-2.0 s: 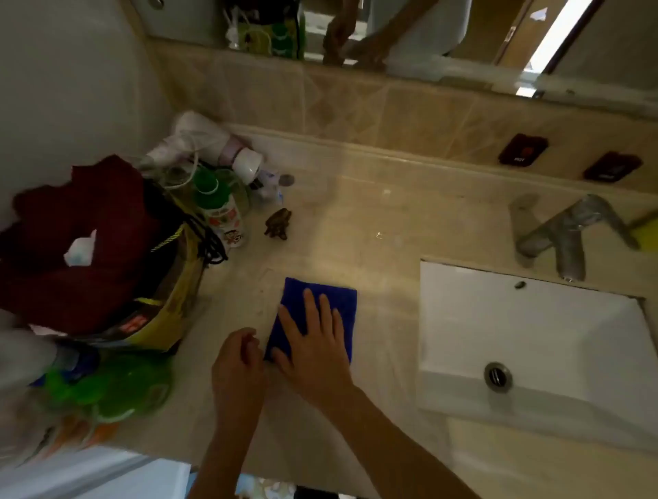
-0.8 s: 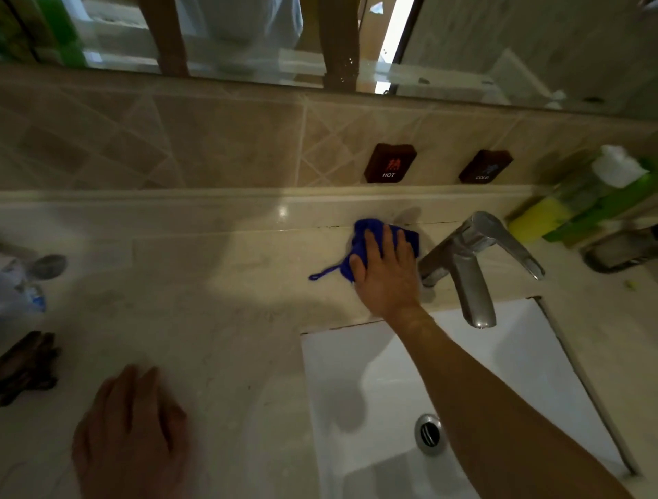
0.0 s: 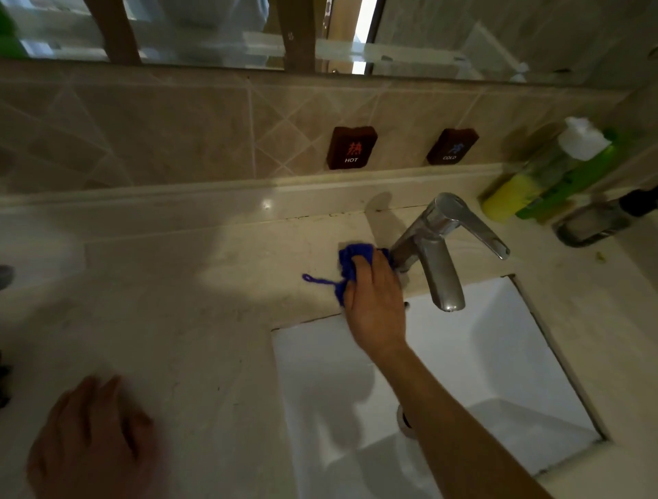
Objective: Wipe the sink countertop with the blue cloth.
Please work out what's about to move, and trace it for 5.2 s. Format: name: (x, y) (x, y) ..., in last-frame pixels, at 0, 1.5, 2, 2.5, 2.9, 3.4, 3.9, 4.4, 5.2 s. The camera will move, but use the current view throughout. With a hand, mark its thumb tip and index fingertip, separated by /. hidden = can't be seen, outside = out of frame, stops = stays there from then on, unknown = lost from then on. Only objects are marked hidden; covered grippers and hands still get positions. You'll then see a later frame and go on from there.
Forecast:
blue cloth: (360, 270) (261, 304) (225, 411) outside outside outside outside (242, 473) outside
left hand: (137, 420)/(113, 395) (131, 419)/(110, 385) (118, 425)/(107, 388) outside outside outside outside outside outside
right hand: (355, 283)/(356, 260) (243, 325)/(232, 297) (224, 450)/(184, 420) outside outside outside outside/(262, 486) outside/(223, 448) outside

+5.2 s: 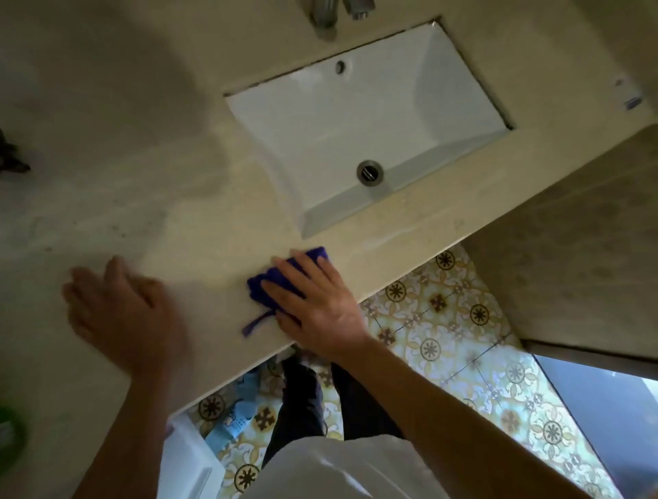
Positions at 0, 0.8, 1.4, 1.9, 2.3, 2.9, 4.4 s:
blue cloth: (286, 281) (457, 160) (461, 159) (496, 134) (528, 91) (504, 53) (516, 95)
left hand: (138, 290)/(115, 266) (370, 211)/(364, 199) (369, 204)/(369, 200) (435, 159)/(437, 168) (446, 148)/(455, 160) (446, 145)/(452, 158) (399, 87)/(381, 61)
right hand: (281, 303)/(272, 277) (444, 173)/(445, 149) (452, 179)/(448, 148) (490, 148)/(480, 129) (523, 106)/(516, 83) (497, 63)/(487, 50) (510, 107)/(496, 94)

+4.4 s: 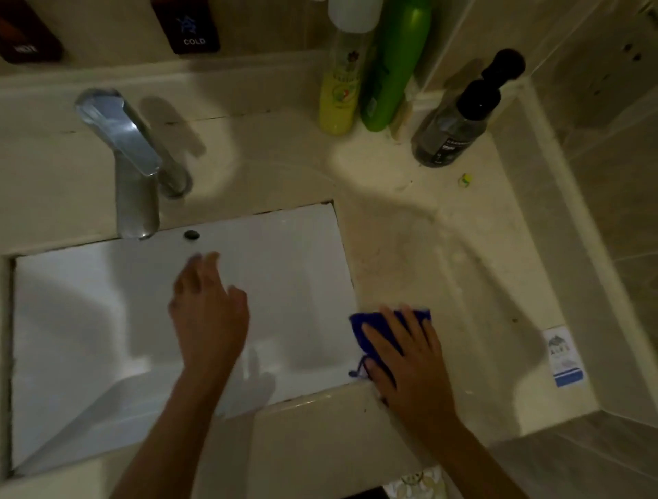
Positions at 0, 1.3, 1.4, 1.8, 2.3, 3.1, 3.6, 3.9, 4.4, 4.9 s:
blue cloth: (389, 334) (232, 182) (259, 168) (219, 132) (204, 153) (223, 216) (215, 203) (270, 162) (150, 195) (119, 141)
left hand: (232, 290)/(214, 257) (148, 263)/(148, 226) (152, 267)/(158, 235) (147, 271)/(153, 232) (136, 275)/(139, 231) (140, 271)/(150, 228) (140, 276)/(151, 223) (143, 280)/(153, 224) (58, 260)/(52, 218) outside
right hand: (371, 351)/(369, 321) (248, 202)/(221, 186) (270, 185)/(252, 163) (230, 142)/(214, 109) (206, 149)/(164, 161) (242, 228)/(212, 216) (221, 223)/(195, 193) (276, 182)/(269, 158) (147, 216)/(156, 188) (126, 173)/(133, 138)

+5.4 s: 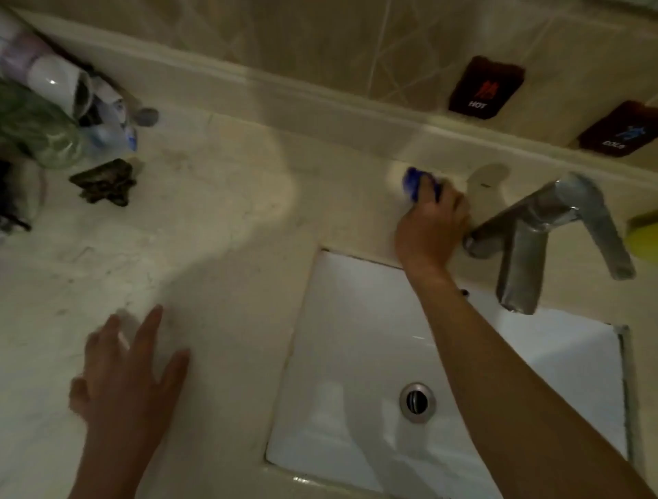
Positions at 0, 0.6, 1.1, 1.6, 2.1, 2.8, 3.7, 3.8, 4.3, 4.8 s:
blue cloth: (419, 185) (324, 177) (236, 361) (131, 465) (159, 485) outside outside outside outside outside
left hand: (184, 348)/(159, 312) (182, 358)/(161, 312) (147, 377)/(146, 325) (112, 370)/(120, 317) (137, 368)/(136, 329) (342, 460)/(349, 426) outside outside outside outside/(484, 491)
right hand: (423, 212)/(425, 184) (336, 190)/(323, 173) (241, 364)/(219, 345) (140, 485)/(124, 485) outside outside outside outside outside outside

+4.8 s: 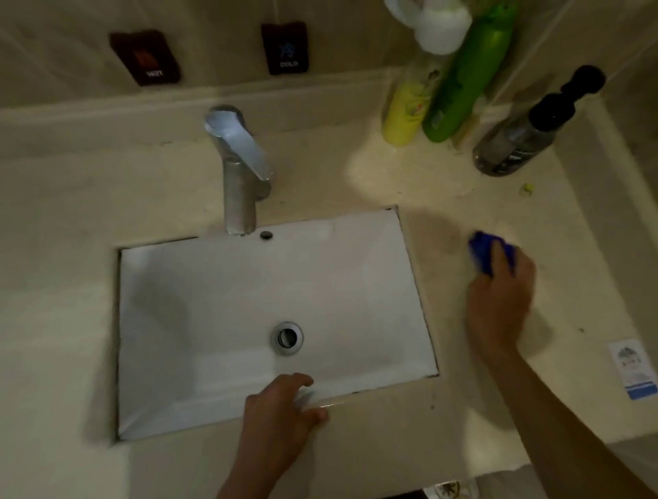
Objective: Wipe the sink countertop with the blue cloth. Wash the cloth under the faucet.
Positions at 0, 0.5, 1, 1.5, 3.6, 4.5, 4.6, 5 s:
blue cloth: (491, 252) (328, 207) (308, 287) (294, 291) hidden (263, 264) (267, 263) (258, 260)
chrome faucet lever: (240, 142) (240, 142) (243, 143) (230, 124) (238, 129) stops
left hand: (329, 413)/(316, 380) (243, 267)/(253, 251) (265, 172)/(268, 162) (248, 137)/(260, 133) (232, 236)/(256, 229) (234, 239)/(235, 243) (233, 239)/(240, 244) (224, 243)/(265, 236)
right hand: (490, 270)/(500, 244) (342, 226)/(329, 203) (307, 275)/(299, 252) (283, 286)/(282, 284) (231, 235)/(233, 240) (259, 247)/(269, 250) (274, 246)/(272, 256) (264, 243)/(251, 244)

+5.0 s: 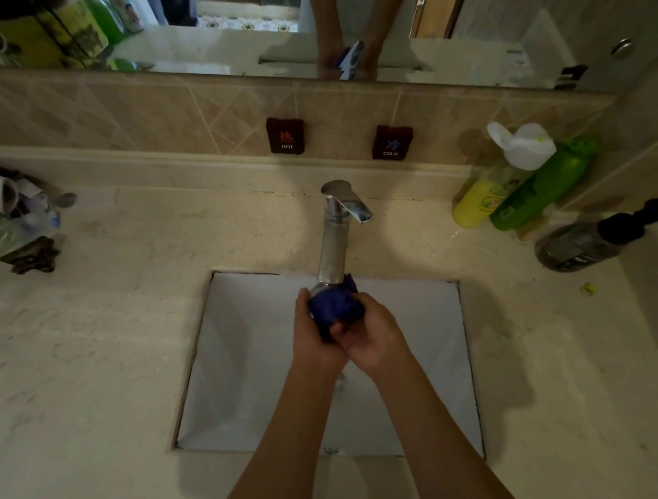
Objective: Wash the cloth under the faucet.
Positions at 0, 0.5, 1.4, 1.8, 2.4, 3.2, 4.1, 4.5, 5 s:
blue cloth: (334, 307) (334, 300) (314, 280) (319, 293) (327, 313) (317, 317) (327, 308) (326, 315) (342, 323)
left hand: (310, 287)/(343, 287) (314, 281)/(324, 272) (313, 276)/(319, 286) (316, 286)/(323, 300) (301, 303)/(301, 290) (317, 311)/(322, 310) (328, 288)/(334, 292) (298, 298)/(301, 287) (317, 303)/(323, 310)
right hand: (344, 293)/(330, 292) (353, 290)/(339, 282) (316, 280)/(310, 279) (326, 285)/(320, 286) (351, 284)/(338, 291) (319, 291)/(312, 301) (335, 308)/(321, 318) (332, 291)/(317, 290) (349, 288)/(338, 292)

